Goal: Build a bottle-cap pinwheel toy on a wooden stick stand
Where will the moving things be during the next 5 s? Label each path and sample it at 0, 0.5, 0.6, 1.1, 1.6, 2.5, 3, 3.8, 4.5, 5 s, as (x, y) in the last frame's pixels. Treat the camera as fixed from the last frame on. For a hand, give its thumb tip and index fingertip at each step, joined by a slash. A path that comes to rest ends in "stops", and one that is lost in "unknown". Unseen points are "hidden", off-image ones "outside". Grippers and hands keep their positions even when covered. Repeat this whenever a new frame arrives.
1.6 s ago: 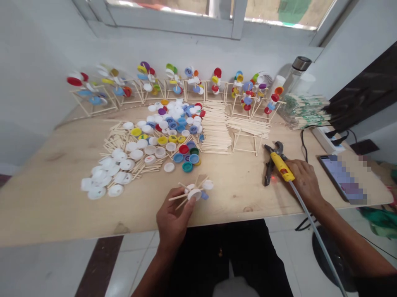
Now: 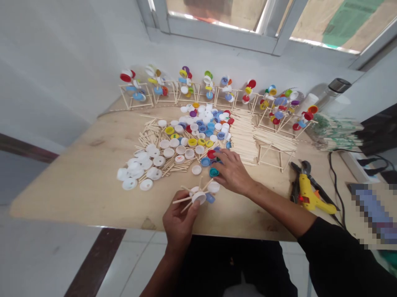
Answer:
white cap pinwheel rotor with stick spokes: (198, 196) (207, 196) (212, 198) (225, 204) (229, 207) (240, 217) (241, 216) (238, 212) (232, 206) (229, 202)
teal bottle cap: (214, 172) (238, 178) (240, 182) (244, 192) (245, 199) (257, 213) (255, 218) (249, 214) (244, 211) (241, 208)
left hand: (197, 201)/(190, 195) (207, 203)/(201, 195) (211, 204)/(206, 196) (224, 210)/(220, 200) (228, 213)/(226, 204) (239, 226)/(237, 214) (238, 223)/(234, 207) (238, 224)/(234, 211) (233, 213)/(226, 209) (231, 211)/(224, 207)
right hand: (215, 177)/(211, 169) (238, 184)/(233, 173) (239, 190)/(234, 178) (244, 201)/(237, 189) (245, 206)/(238, 195) (247, 225)/(242, 213) (244, 226)/(243, 216) (242, 223)/(242, 208) (323, 208)/(318, 193) (314, 204)/(309, 189)

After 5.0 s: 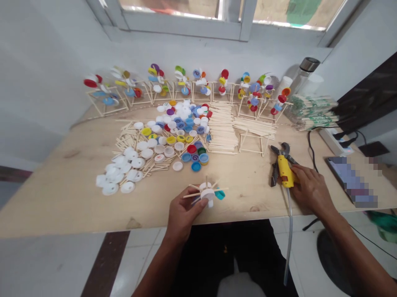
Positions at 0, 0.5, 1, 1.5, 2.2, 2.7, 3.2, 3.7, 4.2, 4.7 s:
yellow hot glue gun: (285, 171) (289, 173) (295, 175) (256, 197) (254, 198) (253, 198) (254, 198) (255, 198) (252, 199) (290, 180)

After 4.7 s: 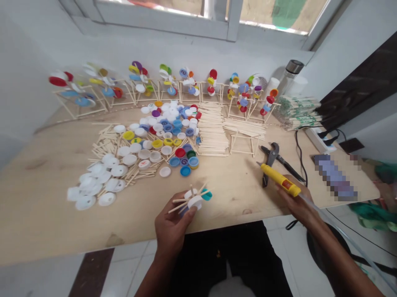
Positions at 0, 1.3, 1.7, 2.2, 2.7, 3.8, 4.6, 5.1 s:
yellow hot glue gun: (280, 180) (279, 169) stops
white cap pinwheel rotor with stick spokes: (194, 199) (168, 200) (163, 199) (165, 198) (180, 198) (191, 205) (206, 211) (203, 205)
teal bottle cap: (207, 195) (183, 194) (178, 193) (180, 192) (195, 197) (204, 205) (218, 223) (207, 220)
light blue bottle cap: (194, 162) (194, 162) (194, 162) (197, 163) (207, 185) (208, 195) (224, 207) (216, 215)
left hand: (195, 207)/(190, 196) (169, 207)/(166, 197) (164, 205)/(162, 197) (166, 205)/(164, 199) (179, 207)/(177, 202) (191, 215)/(188, 205) (206, 222)/(205, 210) (202, 221)/(198, 204)
right hand: (276, 188)/(276, 183) (297, 175)/(291, 160) (202, 172)/(195, 165) (196, 167)/(193, 161) (208, 190)/(198, 181) (211, 204)/(203, 197) (211, 219)/(208, 206) (207, 212)/(208, 199)

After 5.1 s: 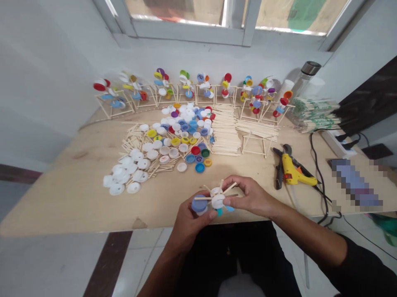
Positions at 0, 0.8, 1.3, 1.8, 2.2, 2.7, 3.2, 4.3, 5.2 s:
yellow hot glue gun: (292, 171) (290, 169) (289, 169) (338, 153) (297, 171) (257, 197) (254, 199) (254, 197) (300, 168)
white cap pinwheel rotor with stick spokes: (217, 198) (210, 196) (210, 194) (208, 192) (207, 191) (206, 193) (208, 194) (208, 194) (204, 193)
teal bottle cap: (220, 212) (212, 208) (212, 206) (212, 204) (210, 203) hidden hidden hidden (208, 203)
light blue bottle cap: (230, 208) (222, 202) (222, 199) (222, 197) (220, 196) stops
left hand: (216, 213)/(212, 197) (211, 204)/(203, 198) (211, 202)/(202, 193) (210, 199)/(201, 190) (209, 199)/(200, 191) (209, 201)/(202, 195) (209, 202)/(203, 191) (208, 202)/(203, 193) (205, 201)/(198, 196)
right hand: (222, 204)/(222, 193) (295, 177)/(291, 167) (297, 180)/(292, 168) (328, 159)/(325, 154) (290, 176)/(285, 175) (253, 208)/(249, 206) (249, 208)/(252, 212) (249, 206)/(248, 205) (299, 175)/(298, 169)

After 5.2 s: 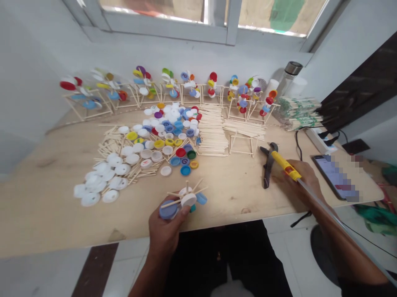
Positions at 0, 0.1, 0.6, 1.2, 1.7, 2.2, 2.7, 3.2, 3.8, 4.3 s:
white cap pinwheel rotor with stick spokes: (188, 197) (188, 197) (180, 196) (162, 197) (163, 196) (166, 197) (176, 199) (183, 203) (184, 206) (192, 208)
teal bottle cap: (192, 208) (192, 208) (185, 207) (168, 208) (169, 206) (172, 208) (180, 209) hidden hidden hidden
light blue bottle cap: (201, 199) (201, 199) (194, 198) (177, 196) (178, 196) (180, 197) (190, 199) (196, 204) (196, 209) (203, 215)
bright blue bottle cap: (185, 171) (185, 171) (185, 171) (185, 171) (187, 171) (202, 182) (204, 183) (199, 190) (199, 195) (207, 201)
left hand: (189, 206)/(181, 201) (188, 205)/(181, 201) (181, 204)/(175, 199) (162, 205)/(158, 201) (162, 204)/(159, 200) (167, 205)/(162, 201) (176, 208)/(172, 202) (183, 213)/(178, 201) (184, 215)/(179, 204) (192, 218)/(189, 205)
right hand: (284, 173)/(284, 167) (285, 170)/(283, 162) (291, 178)/(289, 164) (215, 172)/(210, 166) (186, 176)/(185, 170) (202, 186)/(201, 182) (205, 189)/(199, 180) (198, 197)/(191, 189) (197, 203)/(191, 196) (200, 211)/(193, 195)

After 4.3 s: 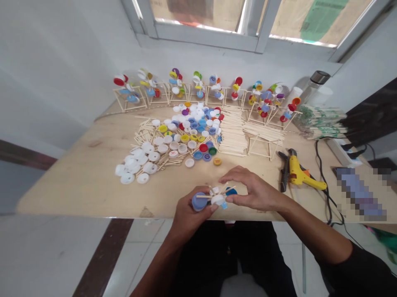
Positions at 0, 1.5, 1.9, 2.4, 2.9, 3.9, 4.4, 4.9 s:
yellow hot glue gun: (298, 172) (298, 172) (296, 171) (294, 171) (288, 179) (267, 204) (259, 206) (257, 206)
bright blue bottle cap: (231, 192) (230, 198) (226, 199) (225, 196) (226, 196) (225, 196) (224, 192) (225, 189)
left hand: (215, 206)/(211, 195) (221, 198)/(218, 191) (213, 200)/(209, 189) (214, 198)/(208, 187) (216, 198)/(210, 189) stops
right hand: (226, 200)/(219, 185) (235, 194)/(232, 182) (296, 181)/(294, 171) (305, 183)/(301, 170) unknown

